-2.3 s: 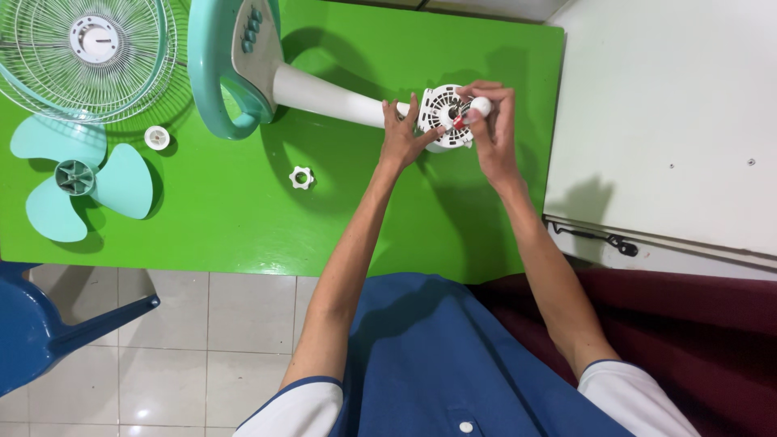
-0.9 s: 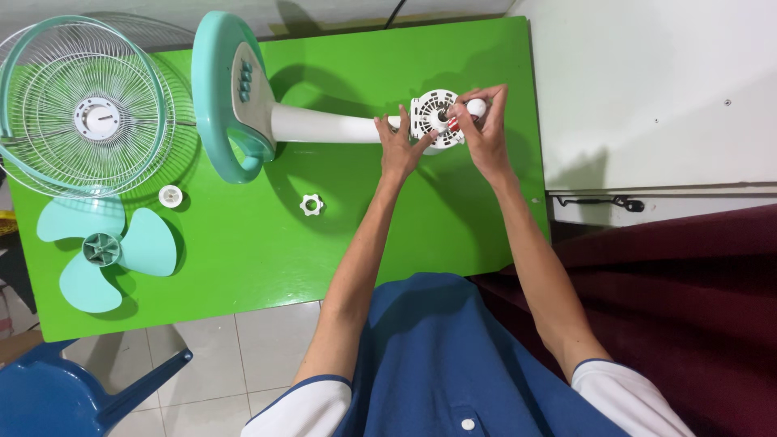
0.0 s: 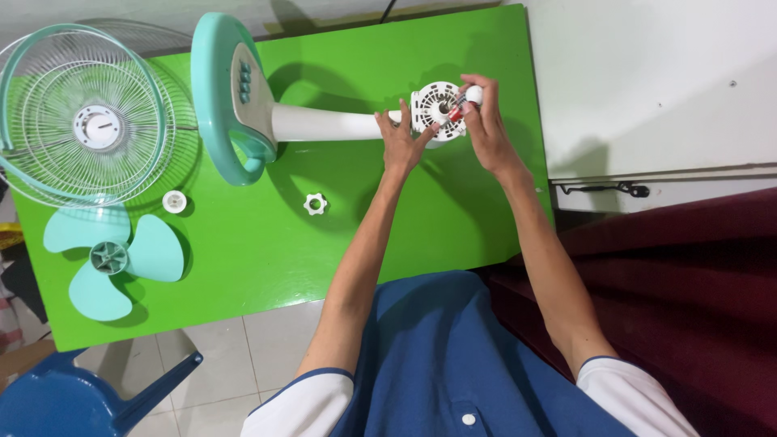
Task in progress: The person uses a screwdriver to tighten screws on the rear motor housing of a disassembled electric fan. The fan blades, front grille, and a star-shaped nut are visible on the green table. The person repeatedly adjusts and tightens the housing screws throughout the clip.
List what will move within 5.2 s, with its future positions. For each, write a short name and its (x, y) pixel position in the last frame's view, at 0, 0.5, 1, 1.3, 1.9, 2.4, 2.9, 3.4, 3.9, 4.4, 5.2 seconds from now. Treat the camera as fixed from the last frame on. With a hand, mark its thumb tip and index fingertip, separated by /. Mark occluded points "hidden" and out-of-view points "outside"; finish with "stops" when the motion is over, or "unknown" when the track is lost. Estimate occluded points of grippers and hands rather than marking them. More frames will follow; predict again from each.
screwdriver with red, white and black handle: (461, 108) (458, 114) (458, 117) (455, 116) (455, 118) (454, 130) (453, 135) (451, 132) (449, 138) (455, 142) (455, 128)
right hand: (465, 106)/(466, 80) (462, 121)/(463, 84) (450, 120)/(458, 97) (462, 122)/(456, 99) (456, 109)/(475, 96) (450, 135)/(473, 117) (456, 146)/(456, 125) (441, 137)/(465, 122) (445, 146)/(460, 126) (451, 160)/(456, 141) (448, 134)/(473, 115)

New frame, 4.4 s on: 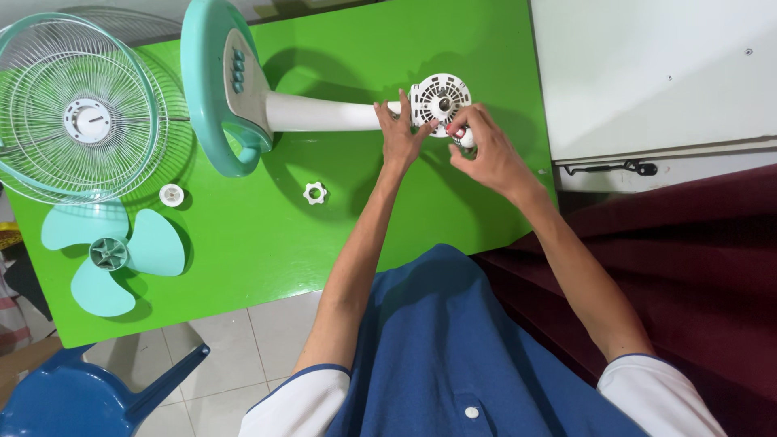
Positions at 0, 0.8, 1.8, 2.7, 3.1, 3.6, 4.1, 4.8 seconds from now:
screwdriver with red, white and black handle: (456, 132) (456, 117) (466, 113) (467, 110) (466, 108) (464, 122) (461, 128) (483, 132)
right hand: (453, 152)/(458, 131) (450, 124)/(475, 103) (464, 120)/(474, 101) (466, 113)/(477, 96) (459, 116)/(478, 92) (460, 133)/(497, 131) (458, 118)/(479, 112) (486, 124)/(512, 131)

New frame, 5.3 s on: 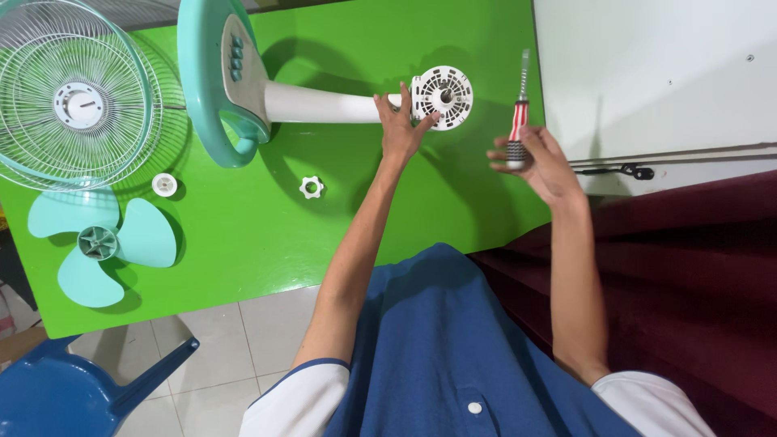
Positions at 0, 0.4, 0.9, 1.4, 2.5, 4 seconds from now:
screwdriver with red, white and black handle: (520, 119) (491, 76) (484, 83) stops
left hand: (440, 117)/(404, 86) (440, 114)/(403, 81) (440, 118)/(408, 81) (440, 119)/(409, 79) (433, 114)/(392, 71) (311, 173)/(309, 174)
right hand: (527, 133)/(521, 133) (468, 83)/(482, 95) (463, 88)/(471, 95) (463, 93)/(473, 96) stops

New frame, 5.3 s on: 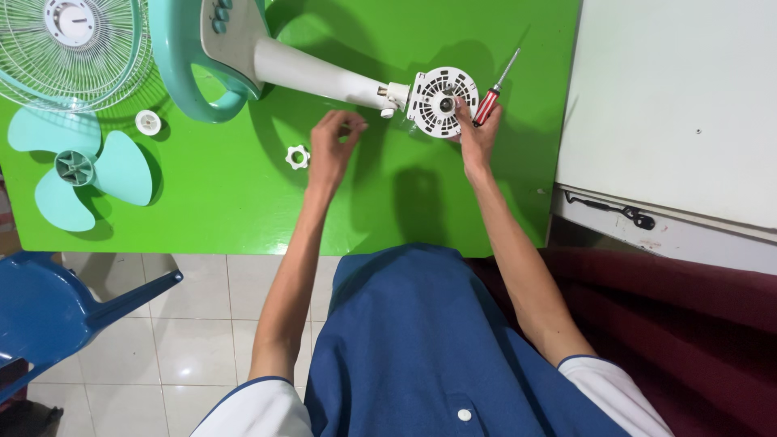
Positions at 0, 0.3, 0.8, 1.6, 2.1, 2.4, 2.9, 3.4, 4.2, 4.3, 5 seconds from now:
left hand: (362, 127)/(362, 121) (416, 117)/(415, 107) (428, 104)/(424, 95) (428, 104)/(430, 99) (420, 101)/(421, 93) (428, 106)/(429, 98) (422, 105)/(427, 96) (409, 122)/(428, 105) (418, 103)/(423, 86) (420, 108)/(429, 91) (424, 105)/(426, 98)

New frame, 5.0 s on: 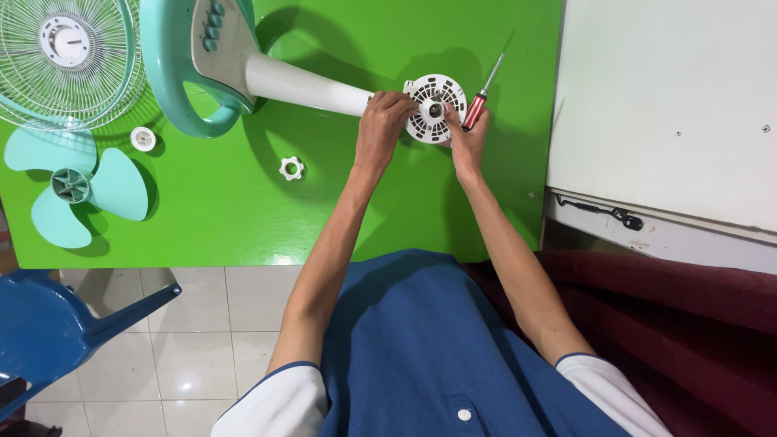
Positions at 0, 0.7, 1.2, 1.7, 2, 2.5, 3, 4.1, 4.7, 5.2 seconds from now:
screwdriver with red, white and black handle: (477, 106) (478, 104) (479, 103) (479, 103) (479, 103) (479, 103) (479, 102) (490, 98) (523, 66) (449, 96)
left hand: (413, 112)/(414, 105) (414, 113)/(416, 106) (415, 109)/(417, 99) (419, 107)/(406, 86) (420, 104)/(408, 87) (418, 105)/(414, 98) (417, 104)/(413, 100) (416, 110)/(406, 83) stops
right hand: (448, 110)/(467, 107) (448, 108)/(468, 106) (450, 108)/(471, 103) (449, 106)/(475, 103) (449, 106)/(468, 104) (449, 107)/(470, 102) (450, 105)/(471, 101) (482, 98)/(483, 101) (525, 94)/(547, 69) (448, 102)/(463, 73)

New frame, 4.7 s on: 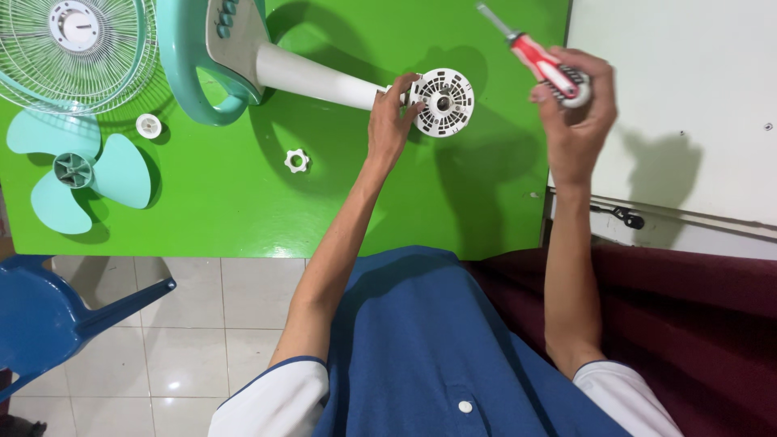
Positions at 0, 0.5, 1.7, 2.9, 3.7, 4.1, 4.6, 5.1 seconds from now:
screwdriver with red, white and black handle: (538, 59) (464, 87) (455, 90) (440, 86) (449, 90) (437, 92) (431, 91) (445, 88)
right hand: (538, 87)/(560, 63) (462, 93)/(479, 65) (451, 98)/(467, 73) (438, 96)/(451, 63) (444, 91)/(463, 74) (438, 104)/(444, 77) (431, 103)/(438, 75) (442, 89)/(458, 68)

